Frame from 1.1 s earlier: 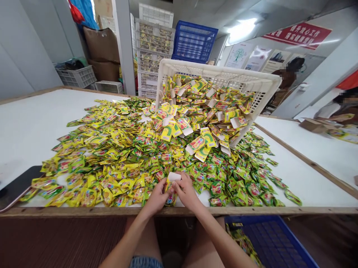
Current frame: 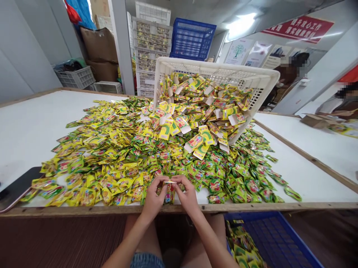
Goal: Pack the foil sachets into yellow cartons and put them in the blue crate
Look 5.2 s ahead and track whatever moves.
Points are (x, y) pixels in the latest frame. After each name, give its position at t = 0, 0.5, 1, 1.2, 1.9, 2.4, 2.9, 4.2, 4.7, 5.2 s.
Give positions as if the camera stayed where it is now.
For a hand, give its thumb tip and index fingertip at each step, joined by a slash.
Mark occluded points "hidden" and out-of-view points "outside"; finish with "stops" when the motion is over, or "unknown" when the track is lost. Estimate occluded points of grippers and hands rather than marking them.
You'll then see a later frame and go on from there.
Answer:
yellow carton: (170, 191) (170, 191) (170, 195) (194, 193) hidden hidden hidden hidden hidden hidden
yellow carton: (194, 143) (194, 143) (194, 143) (194, 143) (194, 143) (185, 158) (112, 198) (133, 198) (153, 197) (160, 198)
bunch of foil sachets: hidden hidden hidden hidden hidden hidden (145, 180) (169, 168) (181, 172) (178, 178)
left hand: (168, 186)/(169, 182) (170, 183)/(170, 181) (167, 194)/(171, 184) (170, 200)/(166, 179) (166, 194)/(167, 184) (167, 196)/(164, 177) (118, 189)/(113, 179) (140, 189)/(138, 178) (159, 189)/(162, 178) (165, 187)/(166, 178)
right hand: (174, 184)/(172, 183) (174, 182)/(173, 182) (173, 193)/(170, 185) (203, 197)/(202, 185) (199, 153)/(198, 142) (186, 166)/(186, 156) (147, 185)/(145, 176) (170, 165)/(173, 172) (184, 170)/(182, 170) (175, 179)/(176, 174)

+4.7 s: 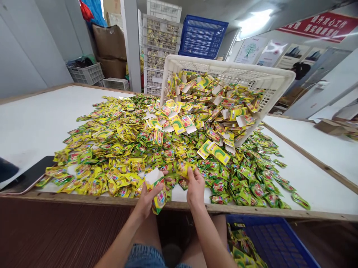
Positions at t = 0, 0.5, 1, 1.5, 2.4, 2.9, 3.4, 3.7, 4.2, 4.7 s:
yellow carton: (157, 191) (164, 192) (173, 187) (173, 186) (179, 184) (178, 186) (178, 188) (178, 188) (179, 189) (273, 245)
bunch of foil sachets: (185, 170) (182, 175) (180, 175) (177, 175) hidden hidden hidden hidden hidden hidden
left hand: (163, 184)/(166, 174) (169, 182)/(170, 174) (186, 187)/(183, 183) (186, 189)/(184, 179) (180, 185)/(175, 174) (177, 181)/(176, 172) (179, 180)/(179, 179) (179, 178)/(178, 178) (179, 184)/(180, 180) (176, 182)/(176, 176)
right hand: (188, 167)/(186, 168) (179, 175)/(180, 171) (185, 174)/(180, 168) (182, 175)/(178, 171) (187, 182)/(187, 178) (184, 180)/(182, 175) (183, 180)/(180, 179) (183, 178)/(181, 178) (182, 184)/(179, 180) unknown

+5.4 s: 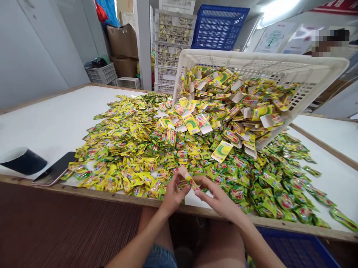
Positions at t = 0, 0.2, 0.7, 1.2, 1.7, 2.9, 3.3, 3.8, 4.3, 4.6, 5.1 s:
yellow carton: (187, 179) (160, 180) (135, 185) (160, 187) (170, 190) (185, 192) (186, 189) (194, 188) (192, 190) stops
bunch of foil sachets: hidden hidden (161, 163) (180, 191) (182, 188) (198, 178) (194, 177) (203, 180) hidden hidden hidden
left hand: (190, 187)/(186, 174) (165, 183)/(162, 177) (143, 188)/(143, 180) (165, 188)/(166, 184) (175, 191)/(175, 190) (191, 202)/(186, 201) (194, 199)/(188, 196) (204, 194)/(202, 185) (200, 193)/(197, 184) (199, 192)/(195, 184) (191, 188)/(187, 179)
right hand: (197, 192)/(193, 182) (178, 176)/(176, 177) (164, 164)/(163, 162) (181, 189)/(182, 189) (180, 193)/(179, 186) (200, 179)/(201, 181) (193, 181)/(195, 177) (203, 185)/(203, 180) (196, 186)/(194, 186) (197, 187)/(194, 187) (197, 188)/(196, 184)

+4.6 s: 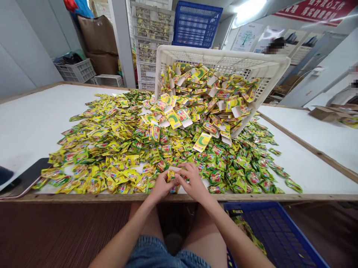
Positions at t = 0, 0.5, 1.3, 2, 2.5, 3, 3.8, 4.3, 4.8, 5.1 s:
yellow carton: (173, 179) (172, 178) (165, 183) (165, 184) (255, 224) hidden hidden hidden hidden hidden
yellow carton: (202, 141) (202, 141) (202, 141) (202, 141) (202, 141) (179, 154) (121, 187) (132, 187) (138, 188) (144, 188)
bunch of foil sachets: hidden hidden hidden hidden hidden hidden (134, 159) (187, 157) (186, 164) (182, 166)
left hand: (180, 180)/(178, 174) (173, 178)/(170, 170) (164, 178)/(166, 176) (164, 175)/(166, 174) (161, 176)/(162, 172) (159, 177)/(161, 173) (124, 183)/(127, 171) (136, 184)/(138, 172) (146, 189)/(146, 176) (150, 186)/(152, 178)
right hand: (178, 175)/(176, 176) (179, 177)/(178, 174) (170, 177)/(167, 175) (168, 176)/(167, 174) (231, 180)/(230, 180) unknown

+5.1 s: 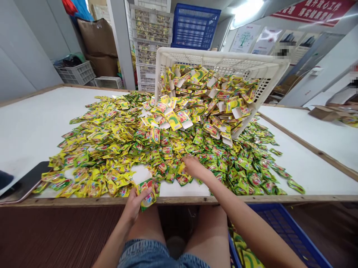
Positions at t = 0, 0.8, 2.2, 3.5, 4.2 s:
yellow carton: (145, 191) (168, 179) (171, 182) (171, 184) (172, 185)
bunch of foil sachets: (183, 168) (196, 165) (175, 170) hidden hidden
left hand: (152, 189)/(153, 181) (175, 178)/(176, 173) (182, 181)/(181, 176) (169, 180)/(167, 173) (171, 178)/(173, 176)
right hand: (186, 169)/(183, 163) (193, 165)/(195, 162) (177, 169)/(176, 165) (177, 179)/(174, 177) (176, 178)/(174, 176)

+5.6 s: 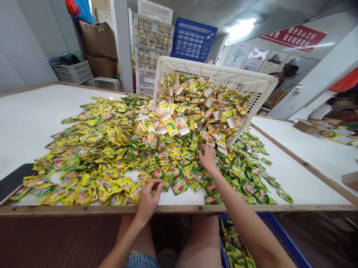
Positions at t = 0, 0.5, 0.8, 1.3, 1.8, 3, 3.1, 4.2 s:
yellow carton: (206, 137) (206, 137) (191, 148) (194, 154) (154, 188) (150, 191) (150, 190) (148, 196)
yellow carton: hidden (204, 135) (199, 149) stops
bunch of foil sachets: hidden hidden hidden hidden hidden (168, 175) (170, 179) (184, 176)
left hand: (162, 186)/(163, 183) (162, 185)/(163, 183) (163, 185)/(163, 182) (162, 186)/(160, 178) (162, 189)/(154, 174) (165, 192)/(165, 181) (164, 192)/(164, 181) (159, 190)/(162, 180)
right hand: (200, 151)/(203, 147) (209, 144)/(209, 142) (205, 157)/(205, 154) (197, 157)/(194, 154) (161, 192)/(163, 193) (169, 176)/(168, 174) (168, 179)/(168, 176) (183, 174)/(182, 173)

